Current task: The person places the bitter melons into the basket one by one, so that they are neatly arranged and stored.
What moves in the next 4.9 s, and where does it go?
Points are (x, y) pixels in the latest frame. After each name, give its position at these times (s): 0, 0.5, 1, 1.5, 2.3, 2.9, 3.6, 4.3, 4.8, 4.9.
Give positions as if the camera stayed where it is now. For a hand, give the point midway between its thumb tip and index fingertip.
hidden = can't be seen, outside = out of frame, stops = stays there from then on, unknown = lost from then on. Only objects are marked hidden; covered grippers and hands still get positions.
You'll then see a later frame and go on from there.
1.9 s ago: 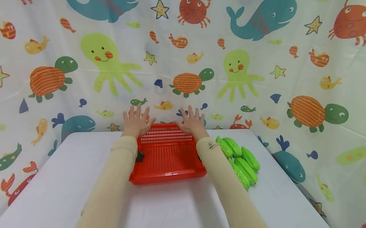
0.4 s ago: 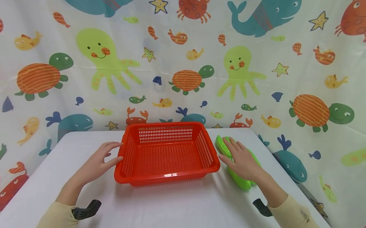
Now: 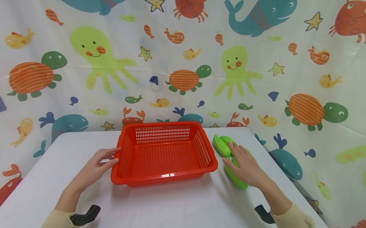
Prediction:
green bitter melon: (248, 155) (248, 155) (248, 155) (248, 155) (247, 156) (248, 145) (219, 140) (200, 137) (191, 137) (190, 137)
right hand: (222, 151) (234, 155) (245, 156) (243, 155) (243, 158) (244, 144) (216, 138) (196, 136) (186, 136) (184, 137)

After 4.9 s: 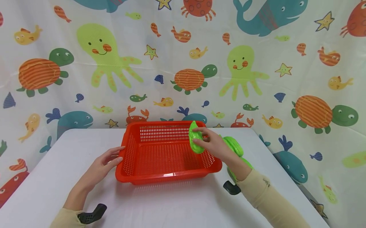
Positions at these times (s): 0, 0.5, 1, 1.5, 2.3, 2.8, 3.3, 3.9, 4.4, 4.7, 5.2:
green bitter melon: (196, 137) (192, 139) (181, 137) (169, 131) (155, 132) (148, 136) (146, 139) (144, 146) (144, 148) (143, 150) (141, 150)
right hand: (189, 136) (184, 138) (172, 136) (161, 130) (146, 131) (138, 135) (136, 140) (134, 146) (134, 148) stops

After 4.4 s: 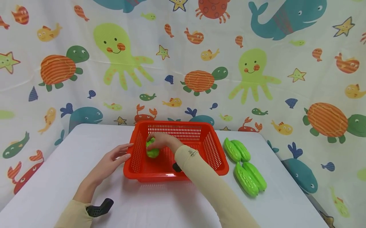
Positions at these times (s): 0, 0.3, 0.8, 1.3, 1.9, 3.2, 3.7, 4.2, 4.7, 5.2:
right hand: (143, 146) (142, 148) (140, 148) (140, 148) (139, 146) (151, 133) (159, 134) (179, 139) (201, 147) (220, 155)

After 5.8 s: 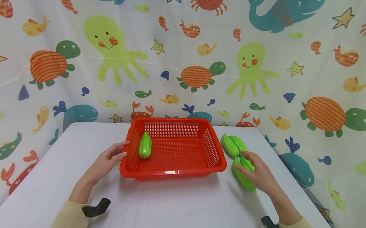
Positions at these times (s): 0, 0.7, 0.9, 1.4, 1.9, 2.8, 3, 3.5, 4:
green bitter melon: (249, 167) (249, 167) (249, 167) (249, 167) (252, 171) (253, 171) (253, 170) (255, 161) (243, 148)
right hand: (235, 160) (240, 166) (242, 166) (244, 166) (248, 167) (245, 170) (246, 169) (248, 157) (237, 143)

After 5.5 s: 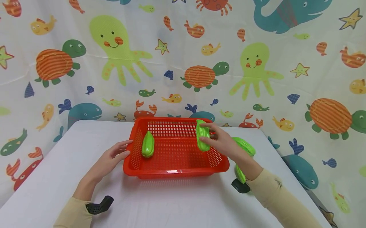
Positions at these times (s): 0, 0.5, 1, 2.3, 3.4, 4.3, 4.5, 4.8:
green bitter melon: (203, 135) (194, 136) (185, 130) (166, 134) (162, 142) (161, 146) stops
right hand: (196, 132) (187, 133) (177, 127) (157, 132) (153, 141) (153, 145) stops

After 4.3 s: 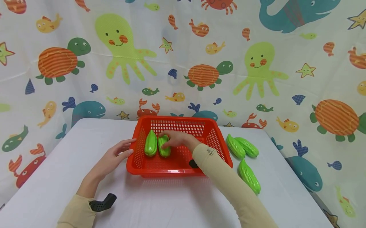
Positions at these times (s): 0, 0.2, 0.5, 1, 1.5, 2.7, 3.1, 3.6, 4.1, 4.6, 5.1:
right hand: (156, 144) (156, 144) (156, 144) (156, 143) (156, 141) (186, 128) (207, 135) (228, 149) (241, 164) (242, 172) (242, 174)

